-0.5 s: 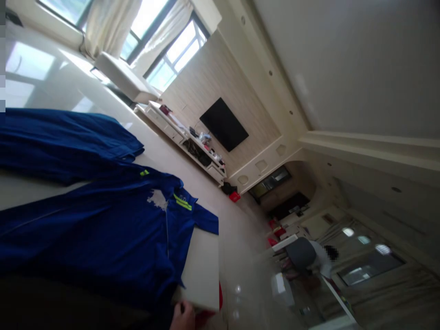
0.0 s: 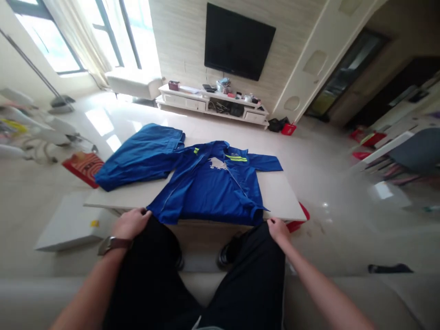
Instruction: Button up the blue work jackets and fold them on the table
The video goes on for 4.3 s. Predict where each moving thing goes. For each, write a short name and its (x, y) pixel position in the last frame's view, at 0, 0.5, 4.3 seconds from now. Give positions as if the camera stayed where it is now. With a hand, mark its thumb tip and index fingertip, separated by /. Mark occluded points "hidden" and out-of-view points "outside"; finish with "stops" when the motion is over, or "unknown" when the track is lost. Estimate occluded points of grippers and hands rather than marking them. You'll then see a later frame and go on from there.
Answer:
blue work jacket with yellow reflective stripes: (212, 186) (215, 184) (211, 171)
left hand: (148, 211)/(145, 215) (170, 211)/(170, 197) (171, 188)/(169, 188)
right hand: (269, 219)/(267, 221) (261, 219)/(261, 210) unknown

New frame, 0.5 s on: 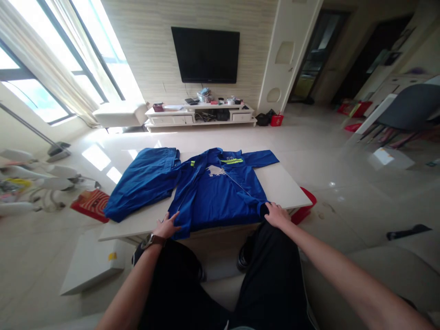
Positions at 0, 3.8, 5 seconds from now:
blue work jacket with yellow reflective stripes: (217, 191) (210, 180) (212, 175)
left hand: (180, 226)/(177, 214) (176, 205)/(174, 205) (215, 200)/(222, 199)

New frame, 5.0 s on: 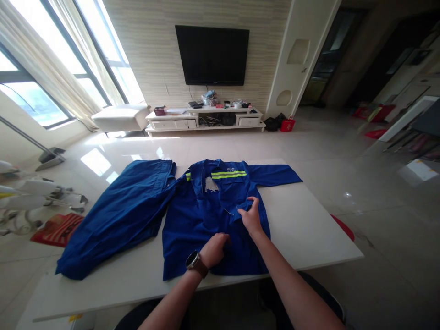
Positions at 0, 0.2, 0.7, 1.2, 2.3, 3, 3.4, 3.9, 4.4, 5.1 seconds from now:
left hand: (219, 249)/(229, 246) (218, 229)/(223, 227) (215, 220)/(215, 219) (210, 221)/(215, 220) unknown
right hand: (240, 209)/(248, 200) (239, 209)/(247, 202) (224, 212)/(224, 215) (216, 217)/(215, 218) (216, 220)/(215, 220) (219, 220)/(218, 222) (217, 221)/(215, 221) (217, 221)/(217, 219) (215, 223)/(219, 221) (214, 222)/(213, 220)

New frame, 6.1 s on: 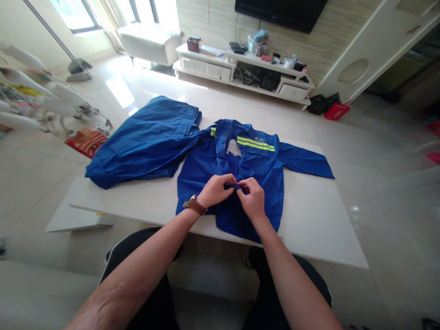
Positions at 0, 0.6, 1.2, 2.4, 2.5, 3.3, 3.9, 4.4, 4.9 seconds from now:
blue work jacket with yellow reflective stripes: (233, 171) (234, 171) (234, 172) (233, 181) stops
left hand: (232, 188)/(237, 186) (232, 187)/(236, 181) (205, 191)/(208, 183) (203, 198)/(202, 195) (215, 198)/(213, 189) (222, 194)/(225, 187) (224, 210)/(225, 210) (234, 205)/(234, 206) (233, 205)/(235, 204)
right hand: (240, 188)/(237, 186) (236, 185)/(236, 182) (247, 226)/(242, 206) (250, 216)/(248, 214) (242, 213)/(237, 207) (240, 209)/(237, 210) (240, 206)/(236, 208) (239, 203)/(235, 202) (240, 203)/(238, 204)

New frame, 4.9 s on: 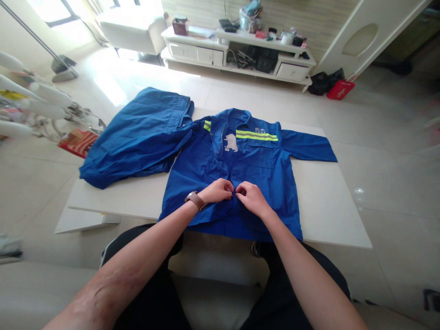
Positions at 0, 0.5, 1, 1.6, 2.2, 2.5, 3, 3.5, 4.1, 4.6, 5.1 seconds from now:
blue work jacket with yellow reflective stripes: (231, 170) (232, 168) (233, 168) (234, 168) (234, 168) (233, 168) (234, 169) (233, 174) (235, 179) stops
left hand: (231, 195)/(234, 195) (236, 191)/(233, 191) (235, 191)/(232, 188) (233, 195)/(235, 186) (216, 212)/(227, 202) (214, 231)/(217, 231) (219, 200)/(224, 191) (215, 209)/(222, 190) (226, 193)/(232, 189) (229, 192)/(231, 194) (232, 198)/(236, 196)
right hand: (238, 193)/(236, 195) (239, 194)/(237, 194) (238, 193)/(237, 193) (238, 189)/(239, 192) (241, 190)/(243, 192) (242, 190)/(243, 193) (239, 201)/(235, 192) (251, 212)/(244, 199) (240, 198)/(232, 191) (241, 196)/(235, 198) (246, 199)/(242, 201)

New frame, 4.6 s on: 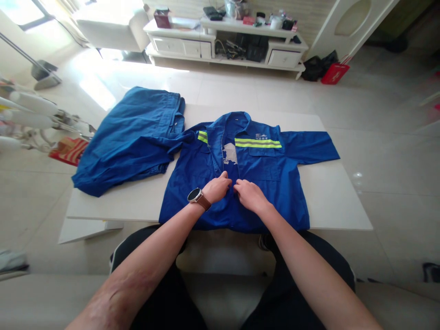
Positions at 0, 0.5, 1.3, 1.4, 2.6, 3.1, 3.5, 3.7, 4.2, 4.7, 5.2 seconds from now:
left hand: (228, 188)/(230, 189) (231, 194)/(235, 191) (234, 195)/(235, 195) (234, 195)/(234, 194) (243, 187)/(236, 184) stops

